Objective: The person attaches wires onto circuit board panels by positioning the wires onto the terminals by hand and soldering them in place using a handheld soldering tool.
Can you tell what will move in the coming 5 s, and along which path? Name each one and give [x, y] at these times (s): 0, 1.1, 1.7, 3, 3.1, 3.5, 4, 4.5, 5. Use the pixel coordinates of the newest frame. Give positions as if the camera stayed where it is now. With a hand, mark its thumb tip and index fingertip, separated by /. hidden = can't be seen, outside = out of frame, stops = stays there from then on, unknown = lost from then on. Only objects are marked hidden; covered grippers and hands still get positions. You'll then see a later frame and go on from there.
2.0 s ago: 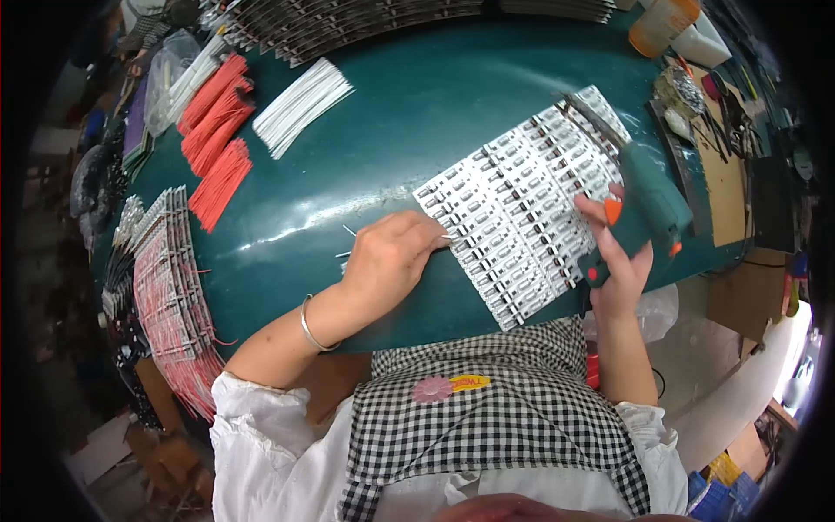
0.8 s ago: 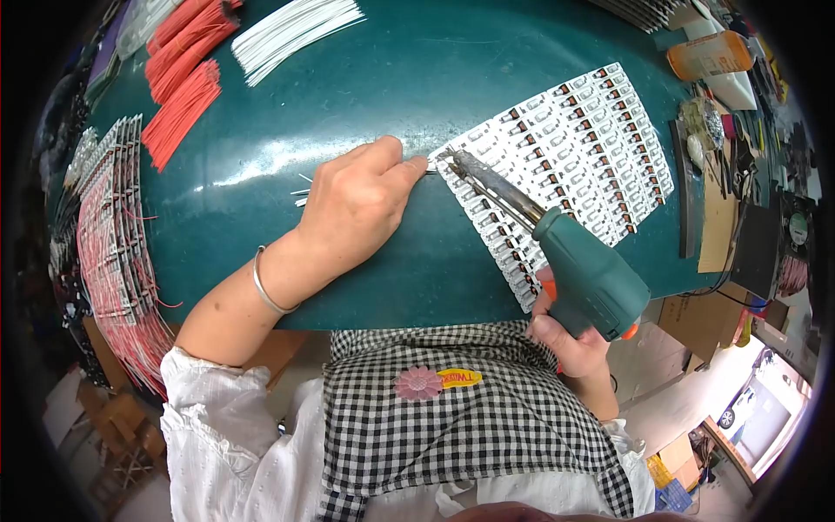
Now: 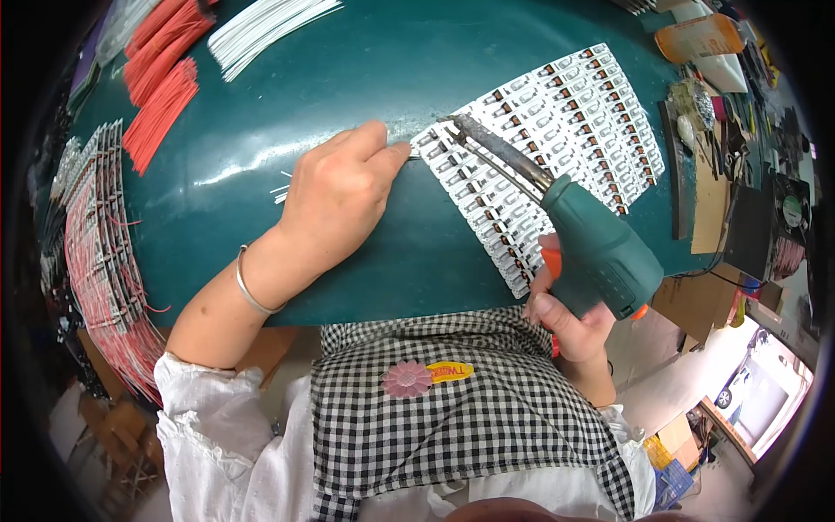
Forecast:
green soldering gun: [591, 235] [560, 252] [593, 262] [587, 267] [590, 269] [601, 281] [578, 283] [589, 283] [608, 295]
bunch of white wires: [339, 172] [348, 179] [344, 181] [354, 193] [358, 192] [361, 191] [363, 193] stops
left hand: [385, 167]/[396, 153] [401, 172]/[407, 166] [391, 182]/[406, 164] [405, 190]/[417, 179] [407, 190]/[417, 179] [417, 187]/[436, 183] [412, 198]/[434, 187] [415, 199]/[434, 190] [420, 206]/[447, 202]
right hand: [530, 301]/[549, 244] [519, 310]/[524, 301] [536, 323]/[542, 285] [532, 322]/[538, 317] [536, 322]/[540, 318] [547, 333]/[552, 331] [533, 332]/[538, 327] [537, 335]/[541, 327] [552, 348]/[568, 291]

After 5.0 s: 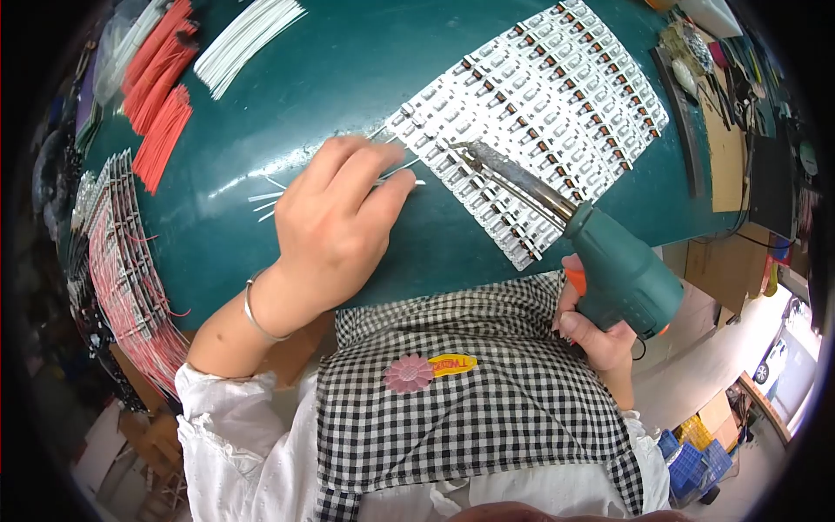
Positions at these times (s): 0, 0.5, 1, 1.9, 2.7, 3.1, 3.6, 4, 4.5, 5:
green soldering gun: [614, 257] [592, 265] [585, 264] [607, 278] [608, 276] [583, 281] [610, 279] [622, 288] [604, 290] [613, 288]
left hand: [389, 180]/[410, 172] [410, 190]/[420, 181] [409, 192]/[419, 181] [418, 202]/[432, 197] [418, 204]/[432, 192] [420, 204]/[433, 193] [420, 206]/[434, 194] [421, 211]/[441, 201] [427, 214]/[444, 204] [428, 216]/[446, 204]
right hand: [557, 321]/[569, 256] [549, 324]/[553, 270] [542, 323]/[548, 280] [557, 333]/[564, 293] [555, 329]/[561, 309] [546, 328]/[549, 295] [556, 331]/[559, 322] [570, 338]/[573, 313] [558, 338]/[568, 304] [558, 336]/[564, 328]

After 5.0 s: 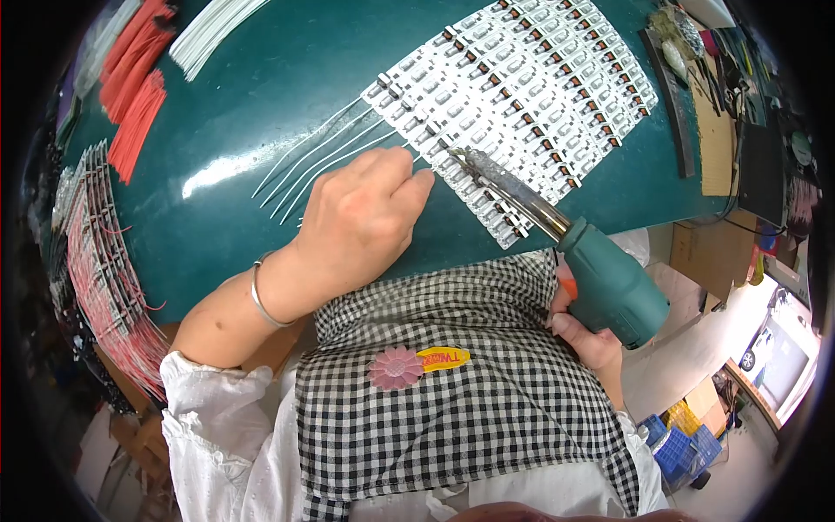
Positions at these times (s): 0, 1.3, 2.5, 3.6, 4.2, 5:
green soldering gun: [604, 268] [592, 279] [786, 243] [745, 241] [735, 222] [650, 249]
bunch of white wires: [322, 154] [332, 159] [358, 156] [343, 168] stops
bunch of white wires: hidden hidden hidden [216, 14] [404, 75] [377, 224]
left hand: [406, 190]/[425, 176] [427, 196]/[433, 190] [419, 218]/[427, 215] [249, 11]/[231, 12] [431, 51]/[442, 55] [431, 216]/[449, 203]
right hand: [548, 318]/[554, 310] [550, 322]/[554, 310] [760, 246]/[766, 200] [696, 261]/[725, 224] [676, 267]/[689, 193] [603, 307]/[614, 241]

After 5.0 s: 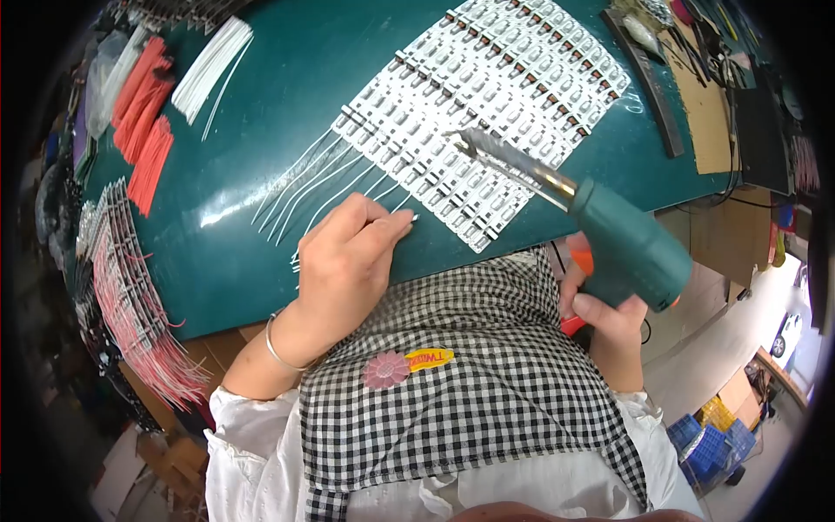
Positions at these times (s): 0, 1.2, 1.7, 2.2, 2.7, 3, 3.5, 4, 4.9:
green soldering gun: [621, 235] [577, 293] [611, 288] [600, 296] [611, 296] [617, 300] [608, 311] [611, 304] [643, 277]
bunch of white wires: [346, 239] [358, 241] [357, 241] [368, 241] [369, 242] [367, 243] [381, 241] stops
left hand: [396, 227]/[407, 213] [406, 222]/[411, 214] [400, 218]/[405, 212] [418, 233]/[422, 224] [416, 236]/[422, 227] [413, 232]/[419, 223] [426, 241]/[435, 233] [426, 243]/[435, 235] [229, 139]/[227, 134]
right hand: [576, 302]/[581, 231] [543, 329]/[543, 318] [559, 345]/[570, 288] [551, 343]/[560, 316] [559, 340]/[564, 317] [566, 347]/[573, 300] [564, 348]/[573, 316] [561, 348]/[570, 310] [586, 333]/[597, 263]

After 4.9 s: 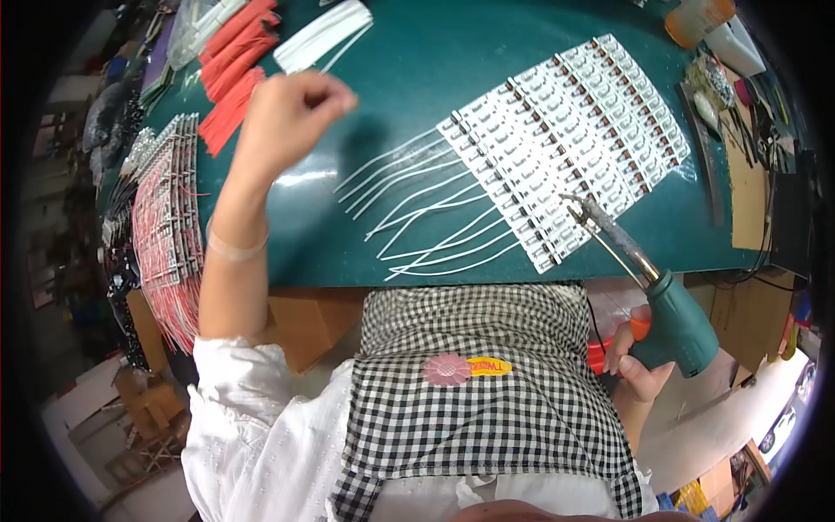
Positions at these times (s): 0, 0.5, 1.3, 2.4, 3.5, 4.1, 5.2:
green soldering gun: [676, 320] [677, 313] [643, 355] [643, 356] [643, 362] [631, 366] [676, 330]
few white wires: [344, 47] [385, 52] [475, 262] [476, 262] [480, 266] [482, 268] [473, 277]
left hand: [347, 105]/[344, 100] [381, 49]/[383, 44] [502, 261]/[522, 255] [502, 265]/[524, 259] [519, 267]/[521, 266] [522, 271]/[518, 274] [382, 292]/[389, 282]
right hand: [620, 361]/[640, 302] [621, 358]/[644, 295] [604, 385]/[611, 373] [596, 385]/[612, 357] [600, 391]/[622, 353] [590, 391]/[609, 362] [626, 364]/[642, 312]

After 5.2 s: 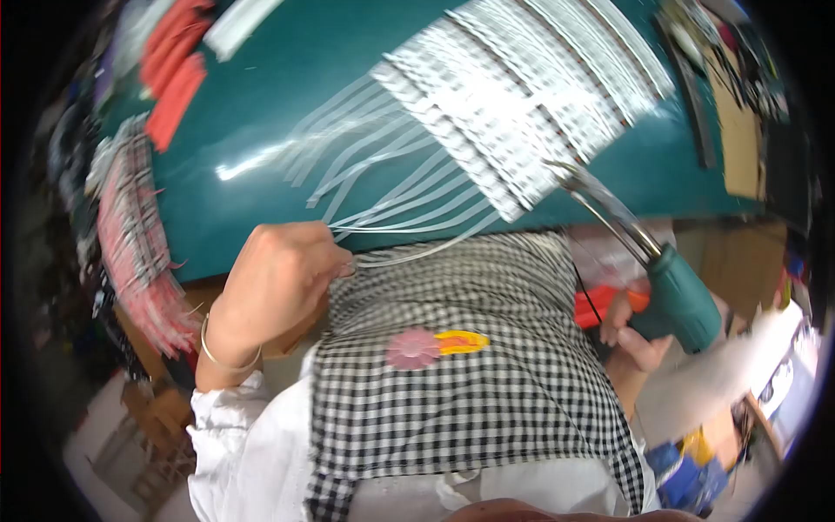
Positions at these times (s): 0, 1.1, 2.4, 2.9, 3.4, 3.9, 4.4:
green soldering gun: [677, 294] [681, 249] [676, 63] [695, 129] [629, 200] [581, 186] [567, 187]
small bunch of red wires: hidden [186, 107] [438, 139] [345, 123] [312, 115] [318, 120] [316, 122]
left hand: [334, 270]/[339, 260] [188, 96]/[183, 102] [496, 109]/[501, 118] [423, 101]/[425, 91] [366, 95]/[372, 83] [377, 100]/[376, 87] [372, 101]/[377, 90]
right hand: [622, 332]/[637, 271] [622, 304]/[637, 232] [587, 145]/[588, 33] [622, 210]/[631, 110] [561, 277]/[571, 197] [526, 266]/[531, 226] [522, 259]/[522, 238]

